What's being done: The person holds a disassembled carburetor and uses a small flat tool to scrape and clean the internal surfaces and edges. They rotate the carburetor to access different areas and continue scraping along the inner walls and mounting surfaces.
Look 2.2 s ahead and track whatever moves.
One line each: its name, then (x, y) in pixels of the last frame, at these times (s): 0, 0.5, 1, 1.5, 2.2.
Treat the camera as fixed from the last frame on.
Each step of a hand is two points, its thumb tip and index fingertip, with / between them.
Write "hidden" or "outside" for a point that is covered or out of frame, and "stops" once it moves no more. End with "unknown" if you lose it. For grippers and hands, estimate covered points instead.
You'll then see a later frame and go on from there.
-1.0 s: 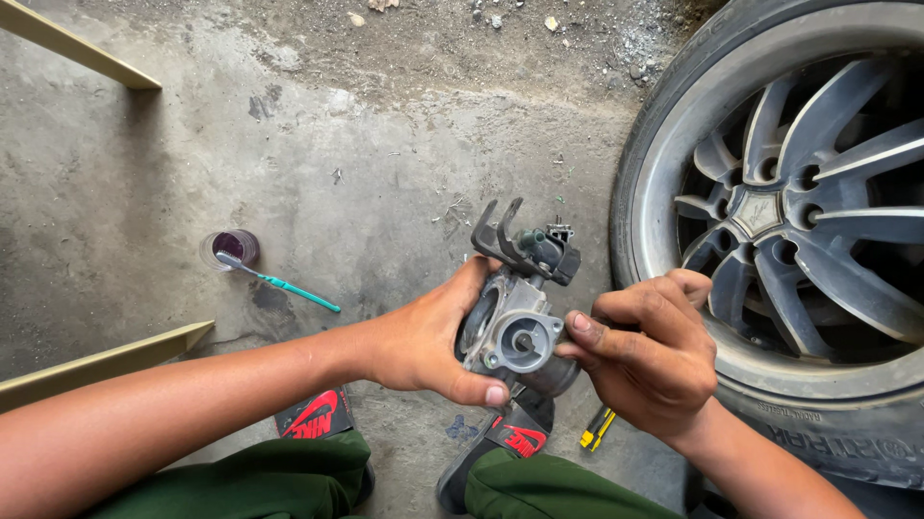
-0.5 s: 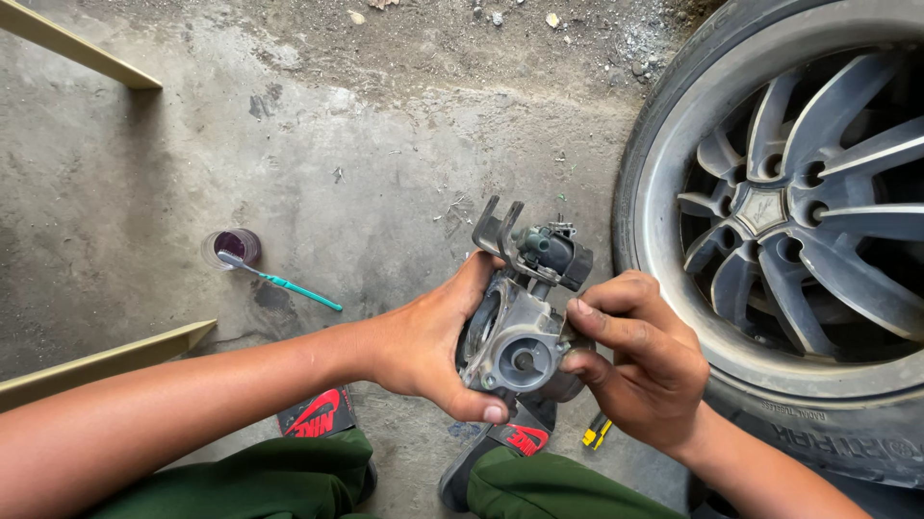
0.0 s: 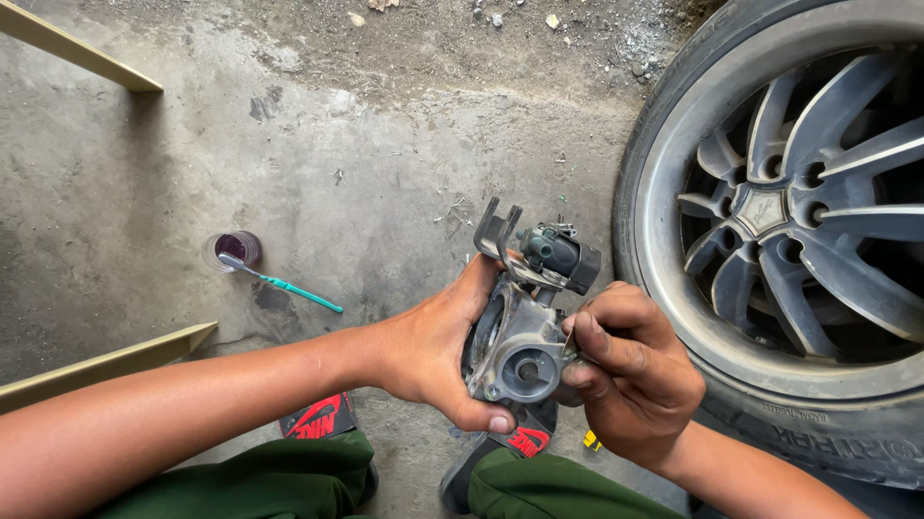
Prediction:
gray metal carburetor: (525, 321) (502, 270) (486, 268) (494, 271) (502, 261)
small flat metal scraping tool: (569, 343) (667, 289) (550, 301) (557, 301) (535, 319)
left hand: (500, 428)/(527, 244) (507, 371)/(472, 192) (504, 331)/(501, 242) (513, 329)/(513, 243) (519, 371)/(461, 183)
right hand: (565, 374)/(572, 326) (643, 317)/(679, 257) (555, 356)/(569, 296) (565, 340)/(566, 298) (556, 341)/(549, 326)

